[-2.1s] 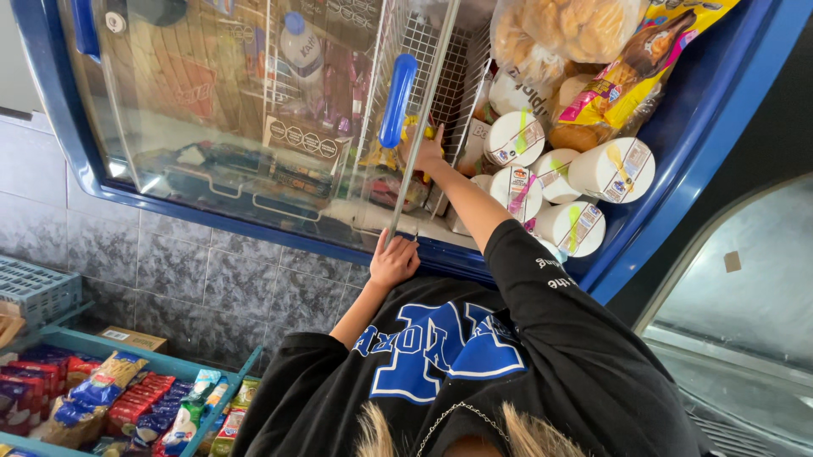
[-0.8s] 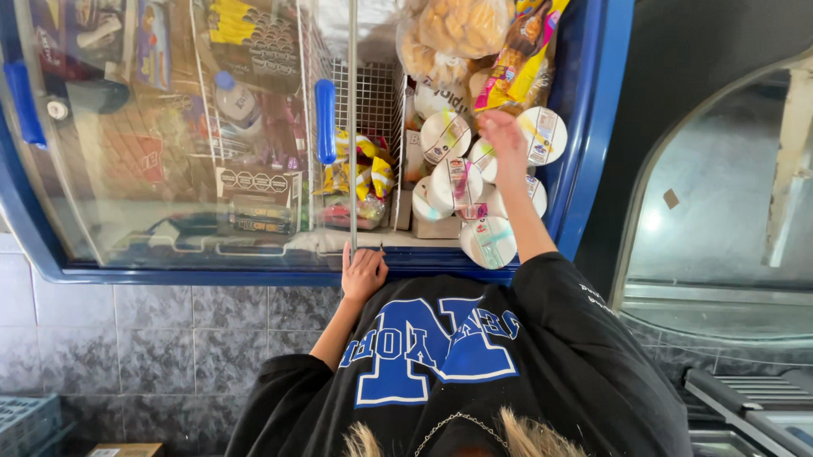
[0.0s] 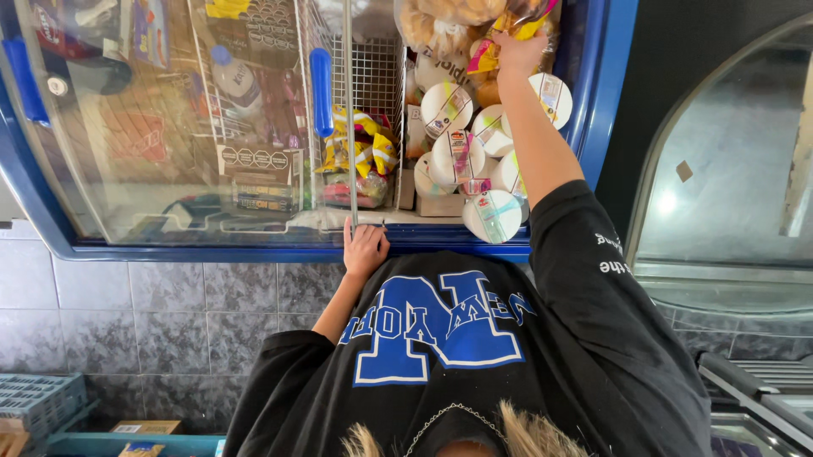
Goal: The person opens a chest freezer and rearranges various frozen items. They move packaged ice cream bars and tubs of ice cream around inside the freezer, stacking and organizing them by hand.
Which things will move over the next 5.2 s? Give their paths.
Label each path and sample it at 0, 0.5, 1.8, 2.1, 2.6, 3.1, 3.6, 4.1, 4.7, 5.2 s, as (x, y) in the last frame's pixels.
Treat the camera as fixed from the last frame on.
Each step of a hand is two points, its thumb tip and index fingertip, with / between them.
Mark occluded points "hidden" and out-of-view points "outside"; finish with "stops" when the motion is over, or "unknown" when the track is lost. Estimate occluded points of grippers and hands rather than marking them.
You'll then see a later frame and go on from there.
yellow ice cream cone packet: (513, 28) (515, 65) (467, 181) (461, 183) (392, 83) (382, 99) (380, 98) (378, 117) stops
left hand: (385, 237)/(388, 236) (395, 217)/(403, 211) (447, 245)/(442, 224) (444, 244)/(437, 213) (389, 156)/(369, 141) (349, 105)/(327, 88) (348, 107)/(338, 89) (348, 117)/(340, 96) (352, 117)/(344, 89) (380, 133)/(364, 100)
right hand: (494, 31)/(536, 28) (497, 117)/(511, 96) (478, 160)/(486, 145) (465, 159)/(471, 145) (398, 72)/(401, 44) (388, 99)/(392, 71) (384, 106)/(388, 77) (380, 136)/(379, 102) (374, 148)/(377, 134) (399, 135)/(388, 123)

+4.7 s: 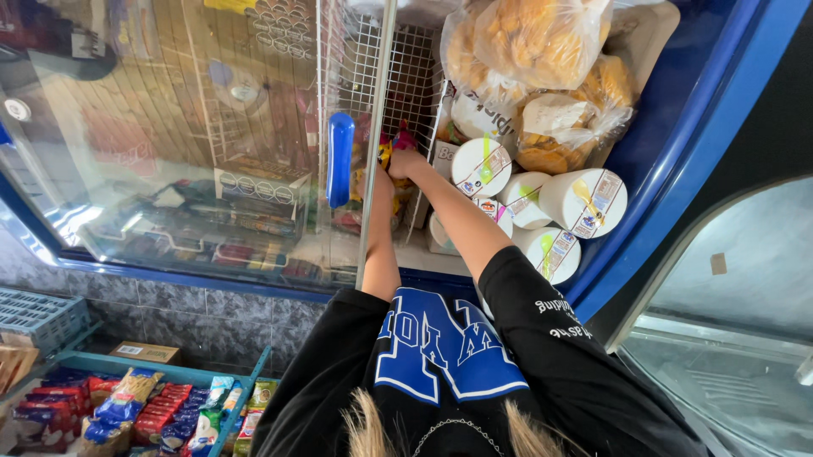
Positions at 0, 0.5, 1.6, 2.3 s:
left hand: (367, 150)/(362, 123) (398, 166)/(385, 127) (436, 287)/(446, 282) (440, 304)/(455, 285)
right hand: (388, 178)/(394, 153) (419, 223)/(409, 200) outside (492, 350)/(539, 305)

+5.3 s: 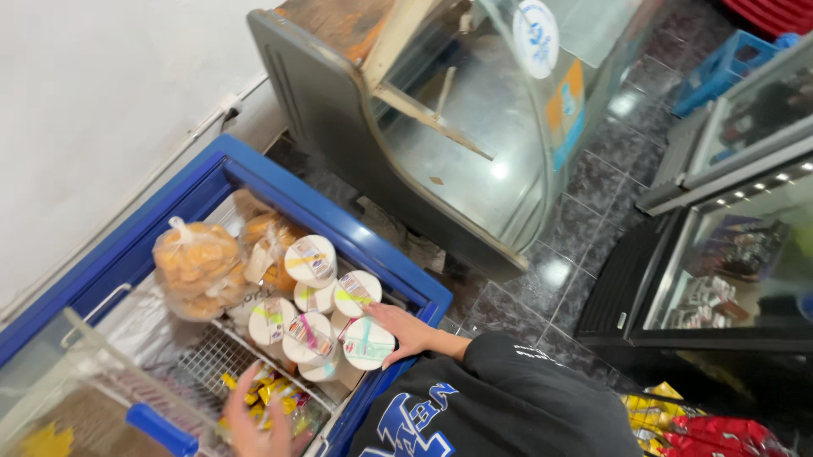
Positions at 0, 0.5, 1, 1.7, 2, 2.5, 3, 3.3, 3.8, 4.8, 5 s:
white tub with teal spoon: (368, 343) (367, 337) (363, 347) (354, 365) (345, 359) (305, 359) (261, 344) (204, 343) (190, 349) (210, 368) (207, 368)
left hand: (278, 401)/(259, 373) (361, 406)/(329, 381) (372, 397)/(350, 368) (375, 394)/(321, 364) (366, 388)/(307, 365) (342, 373)/(257, 361) (289, 342)/(220, 351) (231, 332)/(164, 357) (205, 328)/(155, 360) (228, 349)/(194, 377) (219, 345)/(175, 375)
right hand: (386, 374)/(366, 316) (380, 378)/(359, 313) (375, 382)/(349, 330) (370, 402)/(337, 339) (360, 399)/(323, 344) (328, 398)/(297, 353) (342, 320)/(328, 269) (369, 256)/(368, 223) (383, 251)/(385, 222) stops

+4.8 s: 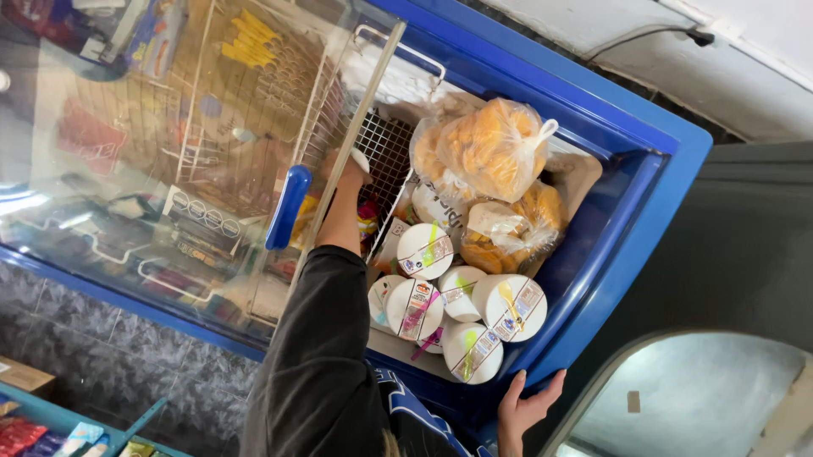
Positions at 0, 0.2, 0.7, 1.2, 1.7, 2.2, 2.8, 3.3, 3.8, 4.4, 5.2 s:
white tub with yellow spoon: (513, 307) (513, 307) (513, 307) (513, 305) (508, 303) (473, 331) (424, 351) (389, 379) (386, 381) (380, 381) (379, 381)
left hand: (376, 189)/(340, 159) (378, 180)/(337, 142) (402, 258)/(396, 235) (339, 320)/(347, 305) (338, 359)/(347, 345) (369, 365)/(386, 349) (392, 403)/(375, 365) (389, 442)/(339, 399) (391, 451)/(328, 419) (383, 454)/(315, 431) (380, 447)/(317, 420)
right hand: (525, 382)/(566, 381) (525, 383)/(565, 381) (528, 386)/(566, 384) (480, 330)/(550, 331) (467, 337)/(553, 324) (434, 370)/(515, 380) (384, 415)/(458, 400) outside/(444, 442) outside/(438, 429) outside/(429, 417) outside/(429, 419)

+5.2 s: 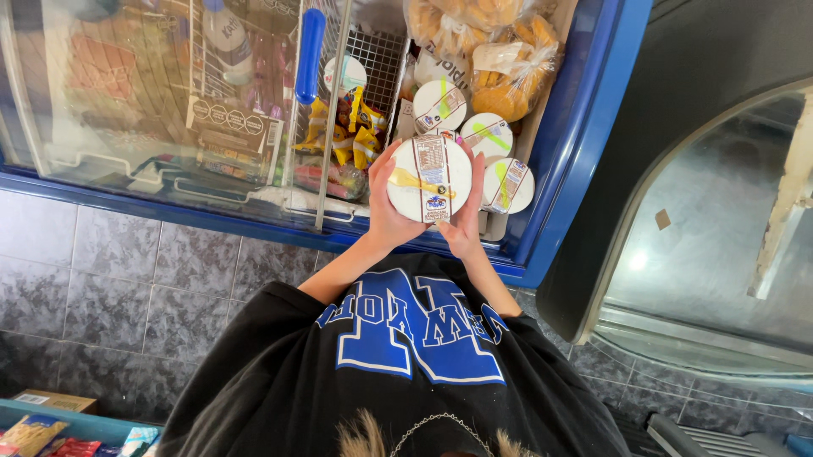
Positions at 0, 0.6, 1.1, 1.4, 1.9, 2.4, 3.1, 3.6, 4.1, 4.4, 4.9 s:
white tub with yellow spoon: (429, 179) (439, 165) (396, 38) (368, 16) (377, 27) (359, 24) (349, 17) (350, 24) (353, 19) (354, 28) (354, 28)
left hand: (447, 214)/(389, 166) (424, 205)/(441, 138) (417, 74)/(372, 4) (399, 29)/outside (402, 48)/outside (356, 6)/outside (375, 30)/outside (361, 21)/outside (362, 25)/outside (388, 45)/(385, 31) (425, 145)/(444, 77)
right hand: (435, 230)/(486, 157) (427, 214)/(493, 142) (561, 179)/(615, 159) (560, 187)/(603, 170) (563, 191)/(605, 178) (565, 187)/(606, 172) (563, 188)/(605, 175) (564, 191)/(604, 179) (564, 187)/(604, 176) (566, 180)/(606, 166) (565, 171)/(608, 155)

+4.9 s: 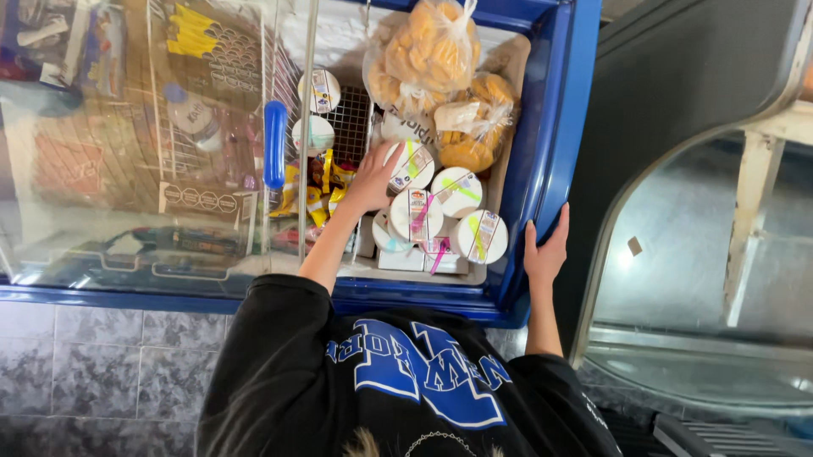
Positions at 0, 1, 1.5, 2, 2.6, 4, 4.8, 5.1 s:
white tub with green spoon: (408, 166) (394, 165) (436, 240) (444, 257) (440, 251) (338, 105) (344, 99) (350, 104)
left hand: (397, 209)/(408, 146) (413, 202)/(365, 151) (444, 312)/(384, 233) (438, 333)/(402, 262) (443, 319)/(391, 245) (315, 106)/(310, 109) (324, 104)/(358, 97) (320, 100)/(335, 95)
right hand: (533, 226)/(572, 208) (522, 236)/(565, 222) (422, 293)/(485, 229) (431, 308)/(497, 247) (425, 304)/(490, 248) (535, 234)/(573, 220) stops

